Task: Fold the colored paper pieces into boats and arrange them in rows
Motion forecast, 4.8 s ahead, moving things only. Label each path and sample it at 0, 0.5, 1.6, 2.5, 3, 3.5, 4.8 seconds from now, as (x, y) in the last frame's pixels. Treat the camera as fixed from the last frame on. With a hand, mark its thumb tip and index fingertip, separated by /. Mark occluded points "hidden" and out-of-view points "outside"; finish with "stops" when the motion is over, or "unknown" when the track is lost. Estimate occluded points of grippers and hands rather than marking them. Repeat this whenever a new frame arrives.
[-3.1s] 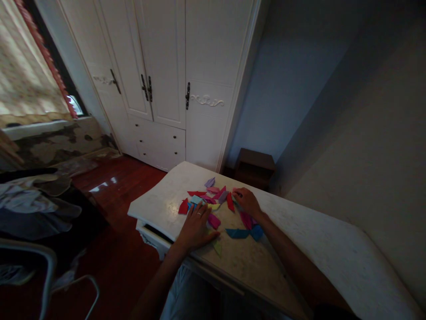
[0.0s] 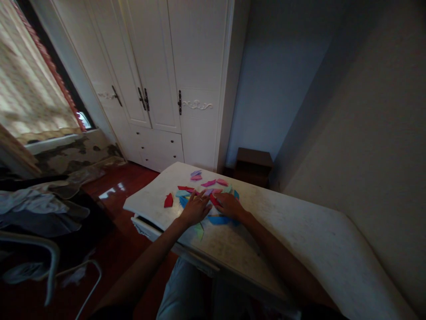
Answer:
blue paper boat: (238, 219) (238, 219) (238, 219) (244, 228) (241, 225) stops
left hand: (210, 207)/(212, 200) (204, 204)/(203, 196) (238, 241)/(239, 242) (241, 247)/(245, 240) (237, 239)/(241, 235) (236, 235)/(239, 233) (236, 241)/(238, 222)
right hand: (216, 207)/(212, 198) (235, 198)/(232, 188) (285, 245)/(282, 240) (242, 209)/(243, 201) (244, 212)/(245, 214) (247, 209)/(248, 211) (248, 229)/(251, 229)

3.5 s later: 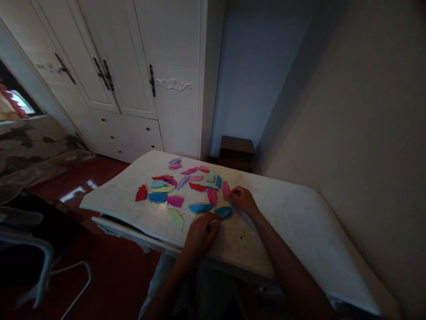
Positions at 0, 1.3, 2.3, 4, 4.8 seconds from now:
blue paper boat: (224, 212) (224, 210) (219, 212) (312, 193) (312, 190)
left hand: (218, 222)/(221, 219) (218, 227)/(220, 208) (215, 217)/(219, 224) unknown
right hand: (229, 194)/(230, 195) (230, 214)/(233, 213) (227, 220)/(222, 214) (321, 193)/(315, 196) (307, 195)/(307, 193)

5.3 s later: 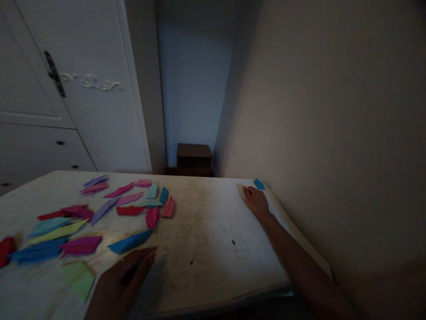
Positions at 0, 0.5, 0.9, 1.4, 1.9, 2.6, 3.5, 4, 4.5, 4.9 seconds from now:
blue paper boat: (39, 251) (39, 251) (39, 251) (39, 251) (39, 251) (50, 253) (57, 254) (116, 231) (159, 221) (186, 232)
left hand: (154, 257)/(156, 252) (152, 259)/(156, 263) (99, 282)/(108, 269) (73, 308)/(78, 272) (24, 275)/(27, 256) (24, 265)/(37, 261) (30, 255)/(28, 267) (90, 231)/(96, 235) (154, 229)/(157, 219) (179, 229)/(183, 230)
right hand: (244, 187)/(245, 195) (194, 229)/(211, 237) (192, 239)/(208, 245) (192, 240)/(207, 246) (193, 241)/(208, 245) (195, 241)/(207, 245) (194, 240)/(208, 245) (193, 238)/(208, 244) (192, 231)/(199, 238) (193, 227)/(192, 236)

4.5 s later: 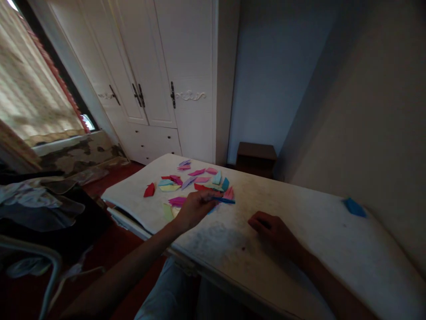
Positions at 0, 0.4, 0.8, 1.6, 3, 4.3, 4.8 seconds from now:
blue paper boat: (223, 200) (244, 217) (248, 209) (296, 182) (328, 196) (332, 198) (335, 201)
left hand: (220, 204)/(222, 197) (239, 211)/(242, 214) (242, 210)/(240, 200) (298, 180)/(292, 181) (341, 209)/(329, 192) (342, 208)/(330, 188) (337, 212)/(324, 187)
right hand: (249, 220)/(254, 230) (251, 216)/(247, 225) (255, 211)/(255, 221) (252, 210)/(250, 222) unknown

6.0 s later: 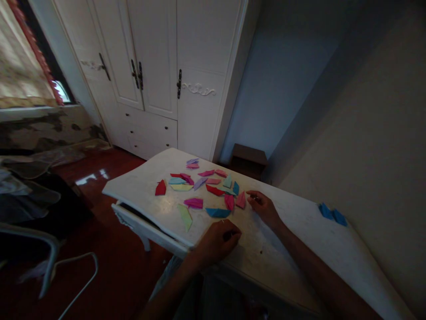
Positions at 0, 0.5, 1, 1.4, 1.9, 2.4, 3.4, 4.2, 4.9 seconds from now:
magenta paper boat: (230, 202) (230, 202) (229, 203) (235, 201) (238, 204) (234, 212) (290, 197) (309, 202) (315, 202)
left hand: (238, 235)/(242, 237) (237, 232)/(241, 234) (238, 233)/(241, 235) (238, 231)/(241, 233) (234, 221)/(226, 204) (232, 215)/(234, 221) (238, 220)/(237, 219) (240, 223)/(236, 220) (236, 223)/(230, 220)
right hand: (249, 198)/(246, 193) (227, 203)/(225, 189) (227, 213)/(224, 200) (237, 197)/(233, 197) (243, 192)/(239, 198) (239, 204)/(228, 199) (293, 192)/(291, 193) (295, 203)/(301, 203) (298, 202)/(307, 203)

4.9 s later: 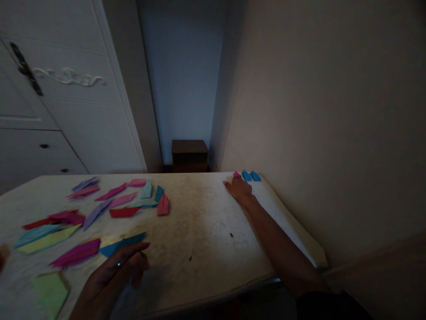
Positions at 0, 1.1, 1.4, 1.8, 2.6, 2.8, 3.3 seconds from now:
magenta paper boat: (77, 253) (77, 253) (77, 253) (87, 255) (84, 260) (82, 257) (90, 245)
left hand: (139, 256)/(145, 248) (81, 254)/(89, 241) (61, 261)/(68, 247) (58, 271)/(67, 268) (50, 271)/(65, 265) (52, 269)/(61, 262) (66, 250)/(64, 255)
right hand: (225, 181)/(234, 178) (191, 207)/(200, 214) stops

